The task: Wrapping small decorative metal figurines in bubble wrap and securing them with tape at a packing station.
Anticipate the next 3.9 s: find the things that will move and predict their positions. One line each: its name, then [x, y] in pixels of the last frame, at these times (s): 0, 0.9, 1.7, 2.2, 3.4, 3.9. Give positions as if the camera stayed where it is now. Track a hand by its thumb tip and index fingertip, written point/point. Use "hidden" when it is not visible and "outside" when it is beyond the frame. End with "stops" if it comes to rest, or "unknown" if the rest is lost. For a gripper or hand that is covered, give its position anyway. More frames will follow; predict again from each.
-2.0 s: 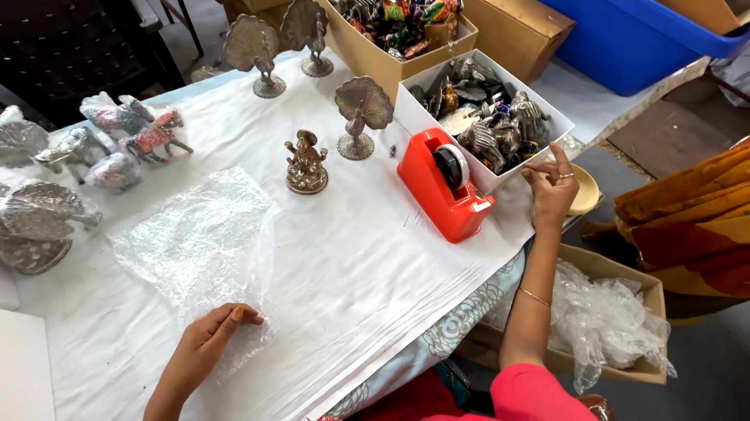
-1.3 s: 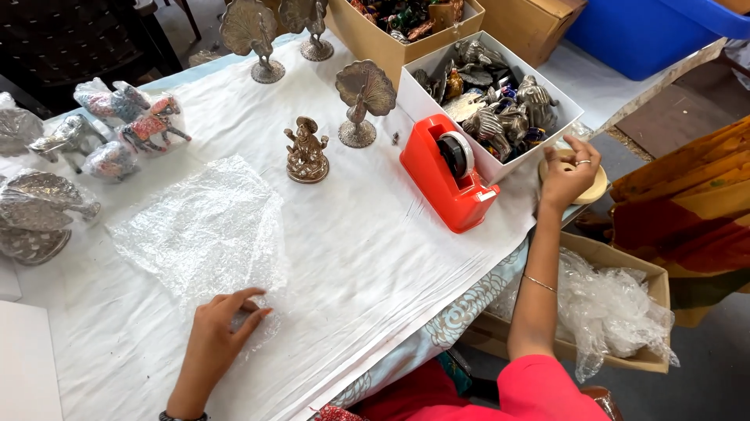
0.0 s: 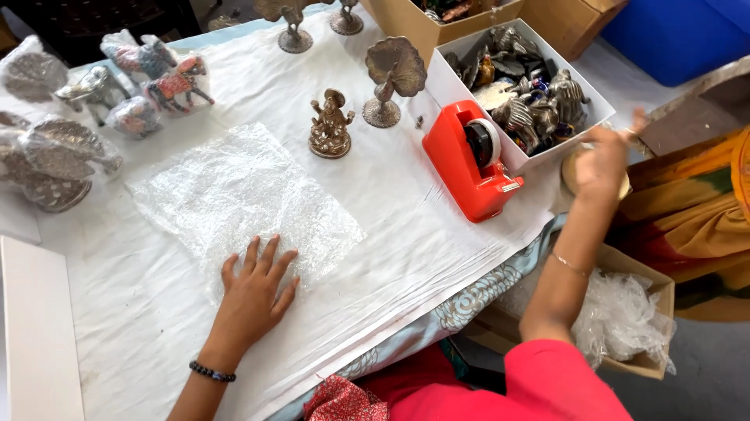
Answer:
clear bubble wrap sheet: [244, 210] [238, 238] [244, 234] stops
small bronze seated deity figurine: [329, 126] [329, 126] [319, 120] [308, 120] [251, 221] [253, 213]
left hand: [293, 280]/[293, 250] [315, 285]/[312, 247] [284, 261]/[275, 227] [280, 257]/[273, 224] [190, 226]/[199, 225] [189, 236]/[200, 224]
right hand: [584, 133]/[637, 98] [170, 209]/[141, 191] [296, 146]/[322, 99] [308, 114]/[285, 115] [264, 242]/[231, 207] [264, 226]/[237, 192]

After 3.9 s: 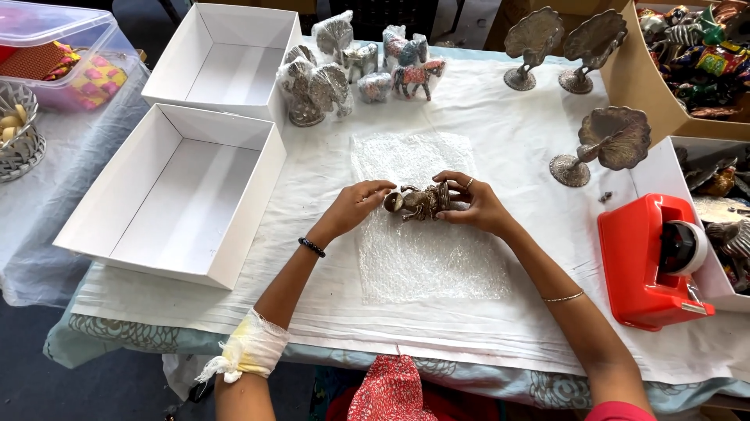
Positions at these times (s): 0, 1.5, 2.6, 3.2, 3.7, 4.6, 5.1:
left hand: [383, 194]/[391, 189] [403, 204]/[396, 201] [399, 197]/[387, 177] [396, 199]/[391, 180] [400, 205]/[388, 185] [398, 205]/[391, 201] [392, 200]/[397, 198]

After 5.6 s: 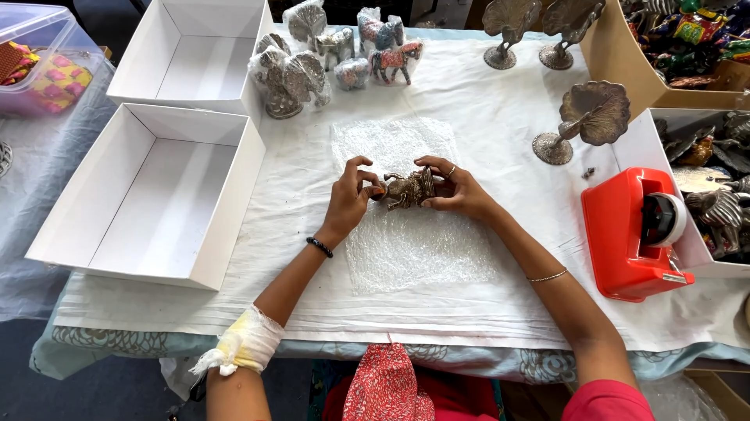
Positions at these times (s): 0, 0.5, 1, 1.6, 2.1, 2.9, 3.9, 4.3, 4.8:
left hand: [372, 187]/[370, 164] [386, 211]/[381, 173] [381, 210]/[376, 179] [382, 205]/[370, 182] [374, 201]/[371, 179] [374, 207]/[372, 182] [372, 207]/[374, 184] stops
right hand: [425, 206]/[417, 163] [380, 190]/[372, 189] [382, 156]/[369, 173] [382, 147]/[374, 157] [371, 167]/[366, 172] [368, 187]/[369, 166] [364, 166]/[365, 186] [368, 174]/[366, 168] [367, 194]/[347, 163]

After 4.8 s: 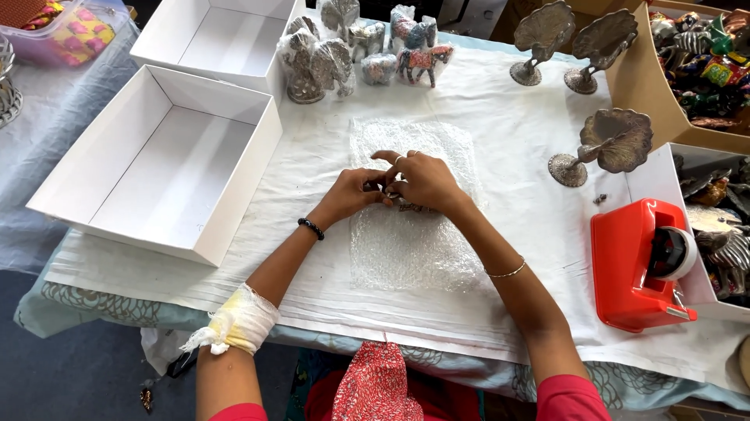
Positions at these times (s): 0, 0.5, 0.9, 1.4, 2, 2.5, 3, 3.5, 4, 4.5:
left hand: [388, 199]/[393, 179] [387, 200]/[390, 188] [388, 201]/[391, 189] [385, 202]/[387, 190] [385, 201]/[384, 187] [385, 200]/[383, 189] [389, 202]/[386, 190] [392, 202]/[389, 196] [393, 203]/[393, 193] [392, 201]/[388, 198]
right hand: [386, 191]/[370, 158] [389, 198]/[383, 190] [388, 193]/[375, 173] [387, 197]/[372, 178] [394, 195]/[374, 172] [389, 199]/[373, 173] [391, 193]/[382, 175] [398, 194]/[395, 188] [401, 201]/[376, 171] [396, 191]/[372, 173]

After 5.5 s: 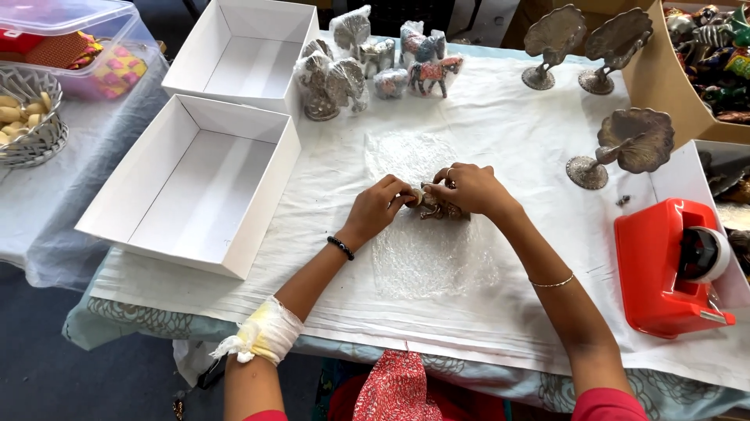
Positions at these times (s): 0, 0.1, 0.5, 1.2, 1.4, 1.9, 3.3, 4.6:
clear bubble wrap sheet: [424, 219] [424, 219] [424, 219] [424, 219] [424, 219] [424, 219] [424, 219] [431, 182]
left hand: [409, 198]/[408, 194] [410, 198]/[408, 194] [413, 200]/[409, 194] [414, 197]/[413, 186] [410, 193]/[410, 178] [401, 212]/[394, 169] [357, 227]/[384, 203] [397, 208]/[395, 193]
right hand: [428, 189]/[438, 187] [427, 188]/[437, 187] [425, 188]/[437, 188] [429, 185]/[438, 185] [430, 183]/[436, 183] [453, 233]/[440, 173] [505, 196]/[466, 193] [490, 169]/[485, 187]

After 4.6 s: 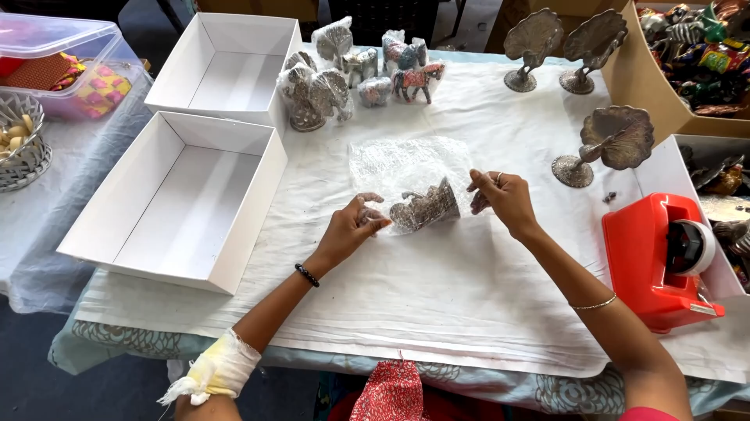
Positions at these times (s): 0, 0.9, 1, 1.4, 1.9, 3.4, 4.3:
clear bubble wrap sheet: [414, 191] [415, 192] [413, 189] [415, 186] [409, 187] [398, 204] [407, 224]
left hand: [384, 218]/[382, 203] [427, 185]/[424, 184] [431, 178]/[428, 179] [432, 184]/[426, 183] [422, 181]/[420, 176] [425, 178]/[428, 174] [405, 232]/[404, 228]
right hand: [473, 175]/[469, 193] [480, 164]/[477, 182] [482, 165]/[479, 182] [485, 164]/[491, 163] [420, 213]/[423, 191] [427, 227]/[426, 193] [447, 224]/[440, 223]

